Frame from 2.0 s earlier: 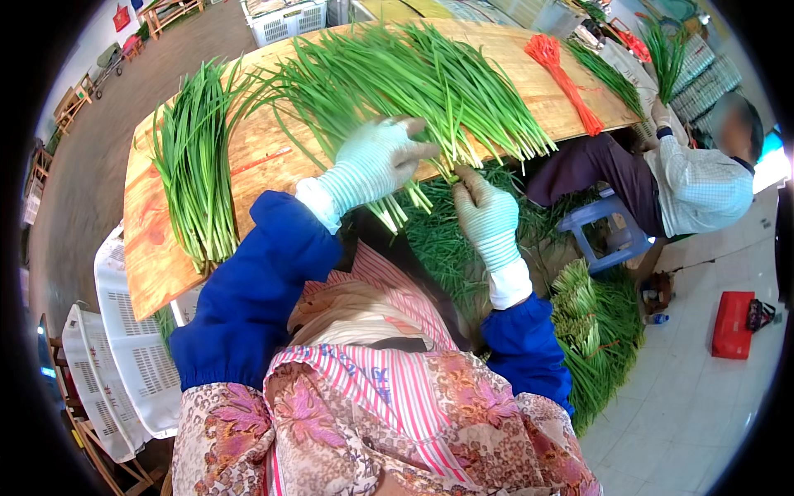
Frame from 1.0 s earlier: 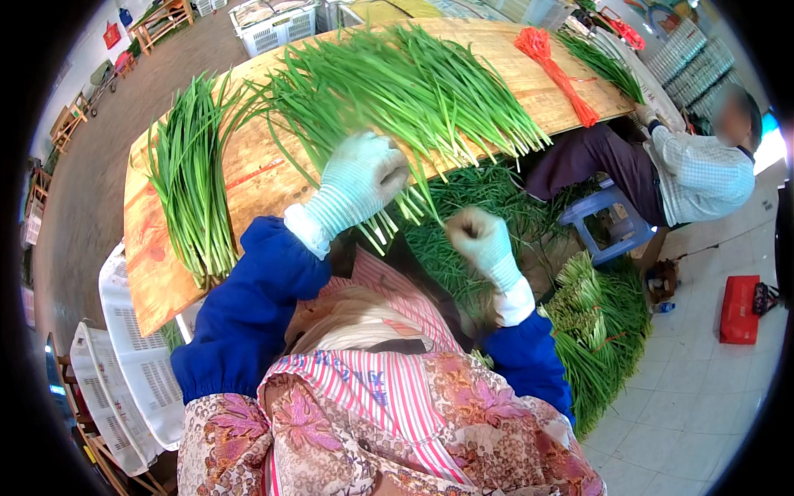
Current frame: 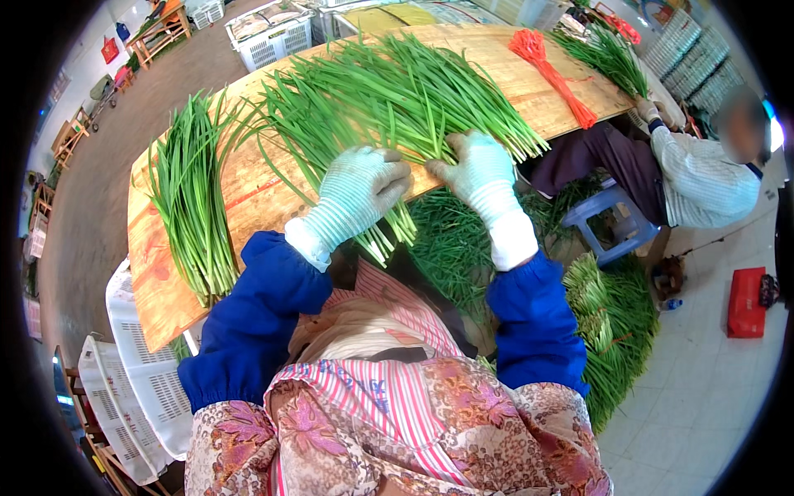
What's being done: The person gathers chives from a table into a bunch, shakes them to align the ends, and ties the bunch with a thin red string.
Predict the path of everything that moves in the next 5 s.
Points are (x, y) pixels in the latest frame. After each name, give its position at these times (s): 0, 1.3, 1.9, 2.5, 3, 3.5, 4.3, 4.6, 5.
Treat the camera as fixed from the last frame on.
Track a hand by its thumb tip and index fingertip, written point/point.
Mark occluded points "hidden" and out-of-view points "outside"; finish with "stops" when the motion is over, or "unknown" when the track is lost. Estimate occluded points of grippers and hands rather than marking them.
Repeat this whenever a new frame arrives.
bunch of trimmed green chives: (378, 112) (381, 113) (369, 119) (364, 119) (367, 120) (372, 111) (378, 113) (372, 119) (358, 126)
left hand: (402, 185)/(405, 172) (389, 173)/(390, 160) (396, 188)/(395, 176) (406, 183)/(406, 170) (399, 186)/(398, 174) (413, 162)/(416, 148) (416, 174)/(415, 163) (428, 169)/(435, 151) (425, 172)/(427, 157)
right hand: (435, 159)/(455, 146) (457, 158)/(468, 150) (462, 166)/(467, 159) (421, 190)/(424, 183) (489, 231)/(486, 226) (431, 157)/(440, 155) (506, 149)/(515, 146) (430, 200)/(438, 188) (481, 150)/(489, 149)

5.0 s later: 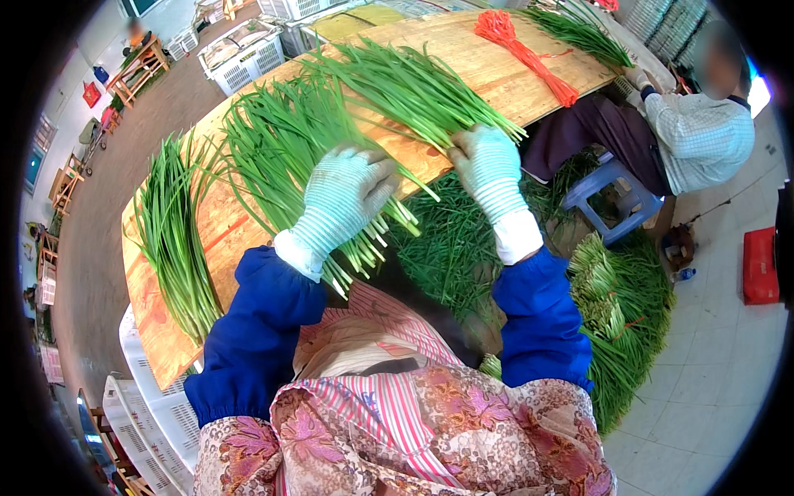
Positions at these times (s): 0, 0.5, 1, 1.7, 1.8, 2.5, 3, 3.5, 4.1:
bunch of trimmed green chives: (316, 149) (321, 141) (333, 134) (341, 134) (342, 132) (338, 129) (328, 137) (337, 131) (338, 131)
left hand: (390, 185)/(391, 168) (400, 191)/(404, 167) (412, 192)/(413, 166) (401, 183)/(405, 160) (401, 182)/(406, 159) (391, 169)/(408, 132) (388, 175)/(397, 156) (393, 175)/(401, 156) (389, 173)/(397, 150)
right hand: (451, 150)/(461, 147) (493, 142)/(495, 134) (479, 135)/(484, 128) (483, 134)/(479, 123) (442, 164)/(444, 141) (419, 162)/(420, 152) (471, 224)/(464, 215) (429, 231)/(422, 224) (407, 182)/(411, 172)

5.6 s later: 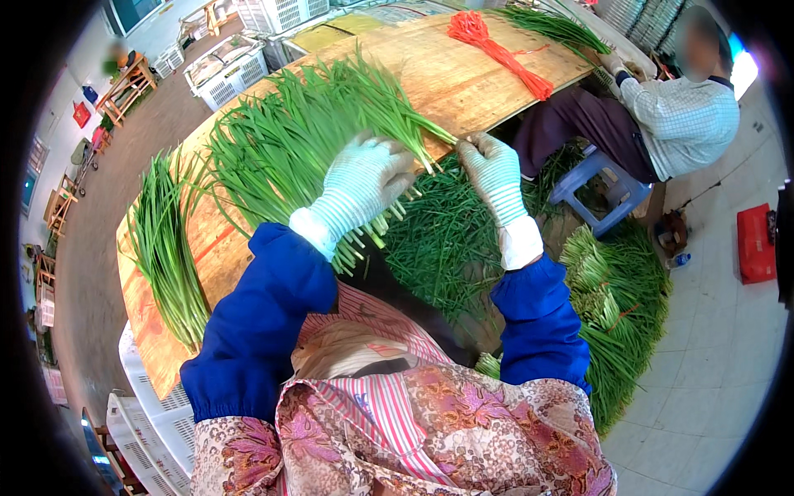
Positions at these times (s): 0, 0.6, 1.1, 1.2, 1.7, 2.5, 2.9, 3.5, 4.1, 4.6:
bunch of trimmed green chives: (316, 143) (304, 147) (294, 159) (294, 159) (306, 171) (273, 54) (279, 68) (228, 119) (116, 254) (186, 258)
left hand: (406, 176)/(410, 158) (415, 181)/(418, 154) (382, 152)/(374, 108) (305, 168)/(295, 130) (314, 165)/(327, 159) (303, 64)/(306, 39) (294, 112)/(301, 88) (238, 113)/(270, 87) (81, 257)/(116, 229) (166, 237)/(142, 236)
right hand: (459, 144)/(459, 146) (530, 178)/(516, 186) (493, 137)/(489, 134) (457, 93)/(466, 88) (329, 178)/(356, 148) (306, 65)/(299, 38) (305, 96)/(309, 74) (231, 70)/(259, 54) (80, 185)/(97, 174) (151, 211)/(170, 202)

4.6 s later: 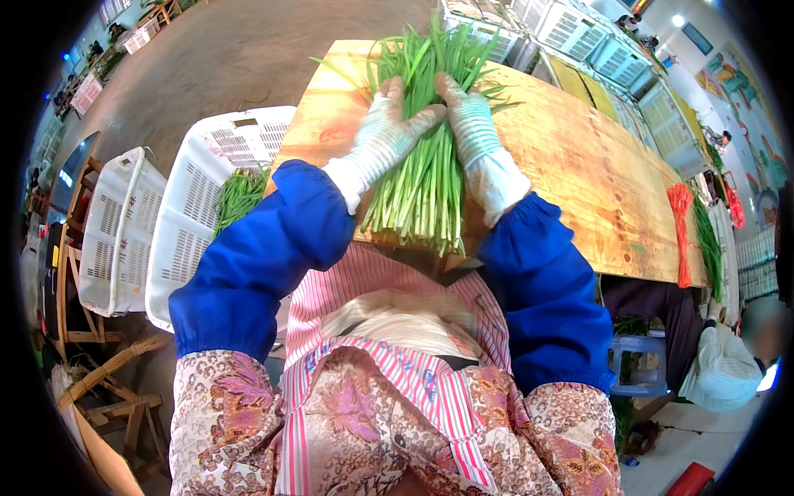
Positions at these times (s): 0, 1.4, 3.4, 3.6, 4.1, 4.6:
bunch of trimmed green chives: (424, 143) (446, 122) stops
thin red string: hidden (362, 148) (529, 171) stops
left hand: (441, 112)/(393, 76) (344, 149)/(339, 138) (268, 291)/(261, 277) (270, 277)/(264, 254) (358, 297)/(368, 281) (368, 346)/(369, 336)
right hand: (440, 76)/(442, 85) (525, 172)/(530, 168) (556, 188)/(554, 165) (572, 272)/(564, 255) (638, 264)/(648, 247) (647, 290)/(649, 275)

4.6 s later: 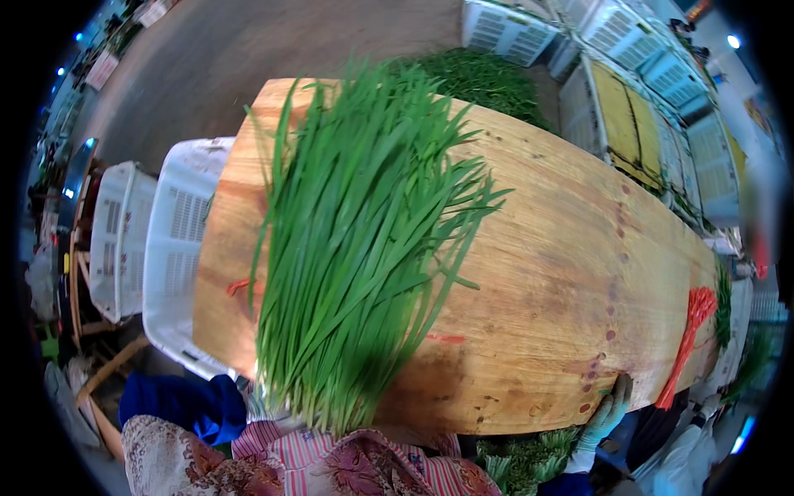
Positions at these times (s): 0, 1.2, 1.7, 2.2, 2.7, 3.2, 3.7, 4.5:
large bunch of untrimmed chives: (214, 262) (214, 262) (214, 262) (225, 241) (227, 232) (243, 232) (257, 237) (184, 232)
left hand: (304, 409)/(309, 397) (194, 416)/(201, 409) (142, 386)/(149, 382) (166, 328)/(172, 323) (211, 293)/(216, 266) (217, 210)/(211, 201) (247, 218)/(244, 221) (158, 227)/(174, 230)
right hand: (610, 397)/(622, 377) (484, 355)/(492, 338) (338, 281)/(351, 236) (232, 303)/(239, 297) (242, 303)/(250, 302) (281, 224)/(305, 220) (273, 229)/(288, 229) (190, 244)/(202, 241)

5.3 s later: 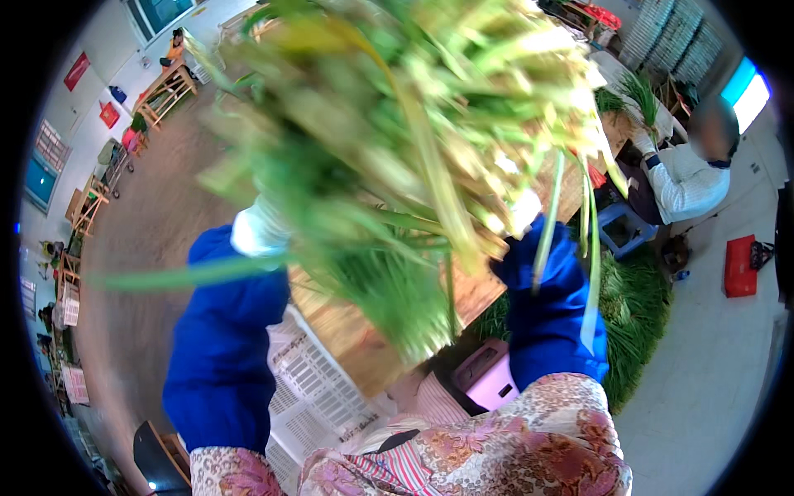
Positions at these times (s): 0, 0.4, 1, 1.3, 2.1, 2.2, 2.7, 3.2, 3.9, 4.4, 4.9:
large bunch of untrimmed chives: (409, 124) (492, 180) (478, 182) (478, 182) (478, 182) (478, 182) (478, 182) (478, 182) (478, 182) (478, 182) hidden
white plastic crate: (310, 391) (310, 391) (310, 391) (310, 391) (246, 389) (227, 397) (263, 398) (179, 424) hidden (42, 258) (85, 315)
left hand: (347, 159)/(328, 102) (484, 252)/(497, 223) (495, 262)/(491, 253) (382, 379)/(387, 369) (237, 430)/(235, 428) (199, 415)/(197, 412) (219, 414)/(213, 404) (133, 459)/(126, 444) unknown
right hand: (535, 193)/(526, 183) (561, 246)/(563, 244) (590, 264)/(591, 256) (424, 324)/(432, 325) (341, 353)/(343, 347) (327, 360)/(330, 358) (356, 414)/(358, 412) (267, 403)/(267, 404) (107, 289)/(104, 290) (122, 216)/(111, 230) (184, 220)/(187, 230)

